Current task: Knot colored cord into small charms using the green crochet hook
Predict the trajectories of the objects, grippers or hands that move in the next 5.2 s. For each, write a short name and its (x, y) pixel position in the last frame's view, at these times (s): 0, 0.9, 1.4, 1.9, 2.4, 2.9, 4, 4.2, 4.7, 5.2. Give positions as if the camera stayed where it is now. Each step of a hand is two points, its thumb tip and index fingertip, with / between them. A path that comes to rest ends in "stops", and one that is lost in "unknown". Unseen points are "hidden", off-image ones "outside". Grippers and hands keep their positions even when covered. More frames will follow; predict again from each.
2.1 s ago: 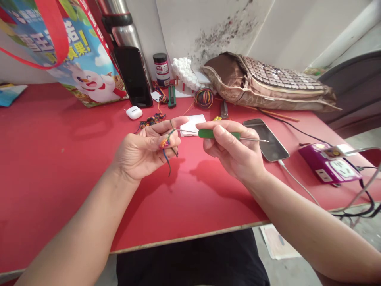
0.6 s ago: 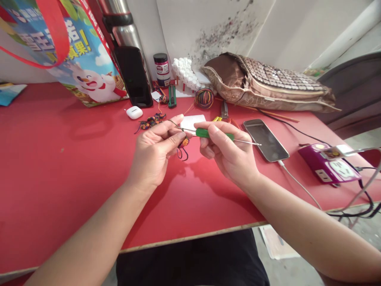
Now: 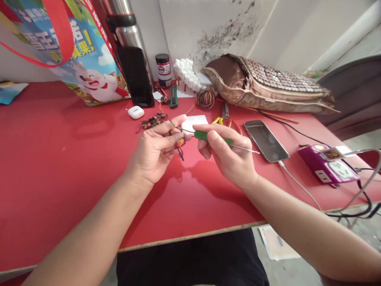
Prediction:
green crochet hook: (214, 139) (225, 134) (217, 134) (215, 138) (224, 136) (218, 135) (203, 132) (202, 126) stops
multicolored knotted cord piece: (180, 143) (168, 147) (185, 146) (179, 146) (164, 147) (183, 149) (185, 146) (185, 138) (182, 140) (184, 134)
left hand: (188, 133)/(185, 119) (180, 140)/(188, 125) (196, 136)/(190, 118) (187, 138)/(189, 122) (172, 141)/(189, 126) (191, 142)/(194, 125) (201, 127)/(191, 135) (198, 117)/(188, 131) (191, 118)/(185, 135) (194, 114)/(189, 133)
right hand: (207, 134)/(193, 131) (219, 123)/(206, 131) (211, 124)/(199, 127) (210, 131)/(195, 130) (218, 126)/(205, 131) (214, 123)/(201, 127) (189, 114)/(184, 129) (188, 111)/(185, 124) (188, 112)/(180, 126) (195, 112)/(180, 125)

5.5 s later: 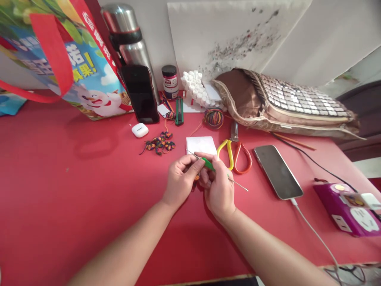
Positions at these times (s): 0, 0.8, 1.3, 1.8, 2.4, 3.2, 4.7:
green crochet hook: (213, 168) (209, 166) (211, 155) (217, 157) (222, 155) (217, 162) (218, 162)
multicolored knotted cord piece: (196, 176) (195, 177) (192, 162) (195, 161) (200, 162) (196, 164) (197, 164)
left hand: (212, 158)/(204, 174) (208, 161)/(197, 171) (199, 164)/(197, 155) (200, 158)/(193, 153) (205, 164)/(200, 155) (200, 169)/(201, 154) (204, 162)/(201, 157)
right hand: (213, 153)/(196, 156) (198, 153)/(188, 155) (198, 147)/(192, 143) (204, 150)/(196, 142) (205, 153)/(202, 143) (198, 162)/(198, 152) (200, 158)/(201, 154)

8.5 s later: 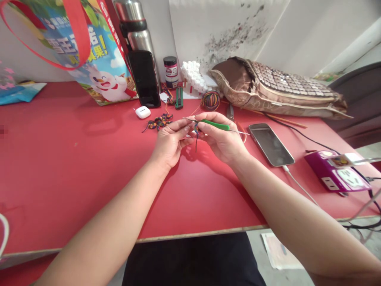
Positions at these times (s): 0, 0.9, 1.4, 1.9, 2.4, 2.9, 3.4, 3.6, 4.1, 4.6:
multicolored knotted cord piece: (196, 128) (197, 127) (198, 126) (192, 132) (192, 132) (191, 133) (195, 128) (190, 125) (186, 128) (191, 128)
left hand: (195, 126)/(192, 119) (196, 128)/(195, 120) (198, 126)/(195, 121) (193, 125)/(194, 120) (187, 124)/(189, 119) (193, 134)/(193, 125) (196, 122)/(197, 122) (197, 126)/(196, 120) (190, 126)/(193, 117) (199, 129)/(198, 122)
right hand: (197, 125)/(199, 119) (198, 122)/(200, 117) (199, 122)/(201, 117) (192, 129)/(195, 123) (191, 129)/(194, 123) (190, 129)/(192, 125) (195, 122)/(197, 120) (195, 124)/(196, 120) (202, 116)/(197, 120) (193, 126)/(193, 121)

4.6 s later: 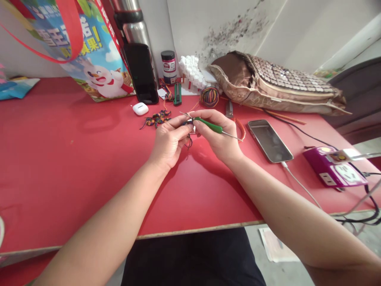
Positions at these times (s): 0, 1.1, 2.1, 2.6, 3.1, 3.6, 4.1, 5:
green crochet hook: (209, 125) (213, 125) (211, 124) (204, 120) (207, 118) (203, 116) (203, 125) (206, 122)
multicolored knotted cord piece: (190, 124) (192, 128) (194, 125) (186, 125) (181, 121) (186, 125) (188, 128) (188, 122)
left hand: (197, 125)/(196, 118) (195, 127)/(195, 117) (197, 125)/(195, 115) (191, 123)/(189, 113) (188, 121)/(182, 111) (191, 123)/(190, 115) (193, 128)/(193, 122) (192, 121)/(191, 115)
right hand: (192, 122)/(192, 117) (193, 121)/(196, 119) (195, 117)/(192, 117) (195, 115)/(194, 118) (197, 113)/(197, 117) (198, 110)/(195, 114) (190, 127)/(186, 119) (193, 118)/(193, 118)

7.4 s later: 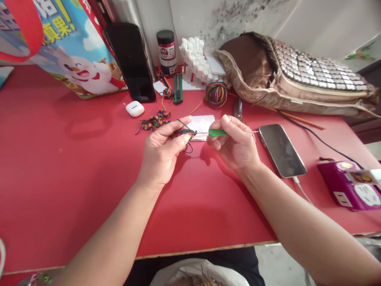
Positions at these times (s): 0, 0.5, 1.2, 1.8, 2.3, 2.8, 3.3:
green crochet hook: (224, 133) (224, 131) (223, 131) (219, 135) (215, 138) stops
multicolored knotted cord piece: (187, 133) (186, 131) (186, 131) (183, 129) (185, 130) (185, 130) (180, 129)
left hand: (196, 137)/(191, 119) (194, 135)/(190, 118) (193, 135)/(190, 120) (190, 131)/(186, 120) (192, 132)/(188, 120) (191, 129)/(186, 126) (186, 128)/(181, 123)
right hand: (220, 113)/(215, 129) (222, 112)/(216, 128) (222, 112)/(215, 128) (214, 122)/(206, 131) (209, 126)/(202, 132) (211, 127)/(200, 131) (214, 127)/(200, 131)

